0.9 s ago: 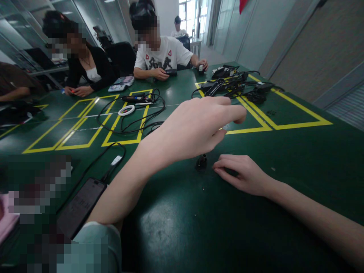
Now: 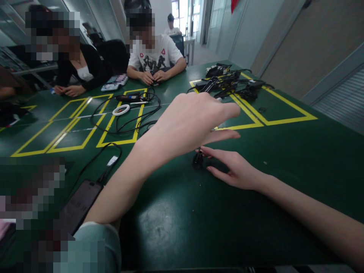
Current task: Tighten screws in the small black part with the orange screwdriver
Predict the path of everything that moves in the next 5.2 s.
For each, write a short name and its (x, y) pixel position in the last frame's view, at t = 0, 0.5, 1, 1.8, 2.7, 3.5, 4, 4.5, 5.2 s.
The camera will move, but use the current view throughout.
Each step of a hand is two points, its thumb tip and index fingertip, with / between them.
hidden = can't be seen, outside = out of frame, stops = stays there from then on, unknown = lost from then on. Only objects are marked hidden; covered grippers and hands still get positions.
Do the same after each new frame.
orange and black screwdriver: hidden hidden hidden (208, 139) hidden hidden hidden hidden (200, 129)
small black part with strap: (198, 159) (199, 162) hidden hidden (203, 165) (201, 166) (200, 164) (199, 163) (199, 159)
left hand: (228, 126)/(226, 122) (215, 130)/(255, 126) (210, 133)/(240, 127) (206, 134)/(236, 125) (206, 130)/(253, 111) (206, 135)/(231, 129) (208, 133)/(228, 132) (205, 131)/(225, 128) (202, 129)/(222, 127)
right hand: (210, 166)/(197, 147) (209, 168)/(194, 154) (210, 169)/(196, 156) (209, 170)/(195, 156) (208, 173)/(195, 150) (210, 174)/(194, 155) (209, 173)/(194, 155) (210, 173)/(194, 154) (203, 164)/(193, 144)

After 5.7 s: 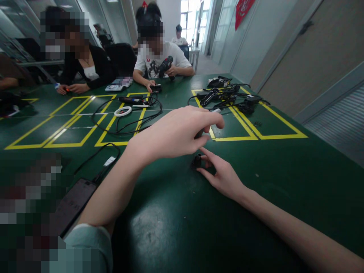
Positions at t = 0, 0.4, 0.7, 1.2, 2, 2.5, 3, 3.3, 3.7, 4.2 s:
left hand: (203, 135)/(218, 134) (201, 131)/(218, 126) (200, 131)/(215, 129) (204, 135)/(214, 130) (199, 133)/(216, 131) (202, 132)/(221, 130) (203, 133)/(221, 131) (204, 133)/(220, 132) (205, 133)/(224, 128) (206, 136)/(228, 126)
right hand: (200, 167)/(195, 148) (201, 167)/(196, 148) (203, 167)/(197, 149) (204, 167)/(197, 152) (205, 167)/(197, 152) (204, 169)/(195, 153) (205, 169)/(195, 155) (204, 169)/(195, 156) (204, 170)/(195, 156) (204, 170)/(193, 158)

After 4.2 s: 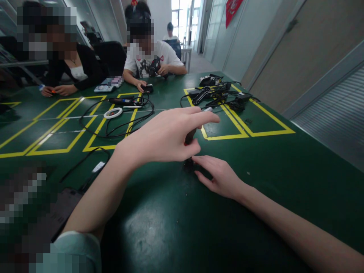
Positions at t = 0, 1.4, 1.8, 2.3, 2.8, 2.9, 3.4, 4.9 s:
orange and black screwdriver: (190, 137) (187, 136) (185, 136) (183, 136) (184, 133) (186, 132) (190, 130) (185, 133)
left hand: (195, 137)/(216, 127) (196, 135)/(206, 130) (189, 134)/(204, 131) (189, 136)/(203, 131) (189, 136)/(205, 131) (190, 136)/(208, 129) (194, 136)/(216, 120) (193, 131)/(212, 120)
right hand: (197, 171)/(186, 159) (195, 175)/(189, 172) (194, 177)/(186, 173) (195, 177)/(187, 174) (195, 178)/(186, 175) (195, 178)/(186, 175) (195, 179)/(181, 166) (195, 181)/(184, 172)

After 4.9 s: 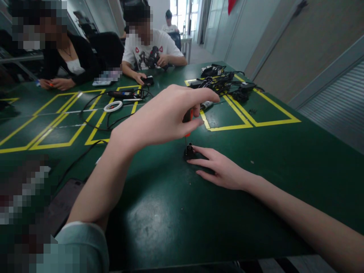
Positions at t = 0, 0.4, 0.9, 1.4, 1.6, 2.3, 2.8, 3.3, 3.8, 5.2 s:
orange and black screwdriver: (188, 121) (186, 121) (190, 122) (191, 122) (191, 122) (191, 122) (190, 122) (192, 123) (192, 122) (197, 121)
left hand: (196, 118)/(216, 106) (193, 121)/(219, 108) (201, 124)/(209, 117) (194, 123)/(209, 121) (195, 122)/(211, 119) (195, 122)/(213, 117) (196, 121)/(211, 115) (199, 123)/(213, 117) (195, 123)/(213, 118) (199, 126)/(212, 118)

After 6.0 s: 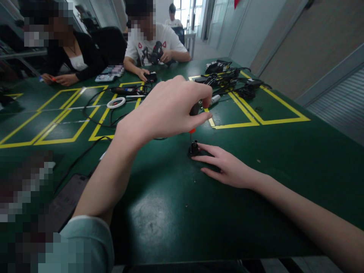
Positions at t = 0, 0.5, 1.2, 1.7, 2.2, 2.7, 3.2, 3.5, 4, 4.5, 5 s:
orange and black screwdriver: (193, 124) (178, 142) (175, 146) stops
left hand: (205, 115)/(203, 113) (186, 136)/(186, 132) (188, 155)/(196, 146) (191, 153)/(197, 148) (181, 141)/(194, 139) (189, 131)/(191, 132) (196, 133)/(192, 134) (195, 131)/(191, 133) (195, 132)/(191, 134) (195, 131)/(192, 134) (197, 126)/(189, 134)
right hand: (203, 168)/(191, 160) (203, 168)/(191, 160) (200, 167)/(189, 158) (200, 166)/(189, 158) (201, 164)/(191, 157) (204, 154)/(202, 149) (196, 152)/(194, 140) (195, 152)/(192, 139) (196, 161)/(194, 148) (198, 163)/(198, 155) (187, 163)/(186, 157)

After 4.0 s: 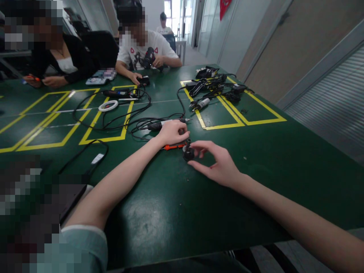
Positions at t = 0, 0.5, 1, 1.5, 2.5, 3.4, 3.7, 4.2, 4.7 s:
orange and black screwdriver: (168, 147) (168, 147) (168, 147) (168, 147) (168, 147) (191, 141) (192, 139) (179, 131) (177, 135)
small black part with strap: (188, 153) (186, 148) (187, 153) (254, 141) (284, 134) stops
left hand: (187, 133)/(184, 135) (187, 133)/(184, 135) (189, 127)/(182, 136) (189, 129)/(181, 136) (193, 146)/(186, 137) (190, 136)/(183, 135) (183, 141)/(186, 139) (169, 134)/(172, 132) (166, 136)/(171, 134)
right hand: (189, 160)/(186, 148) (190, 162)/(190, 155) (180, 163)/(179, 158) (241, 142)/(242, 142) (232, 161)/(229, 136) (202, 157)/(199, 142) (232, 149)/(231, 137) (206, 194)/(190, 172) (244, 153)/(239, 136)

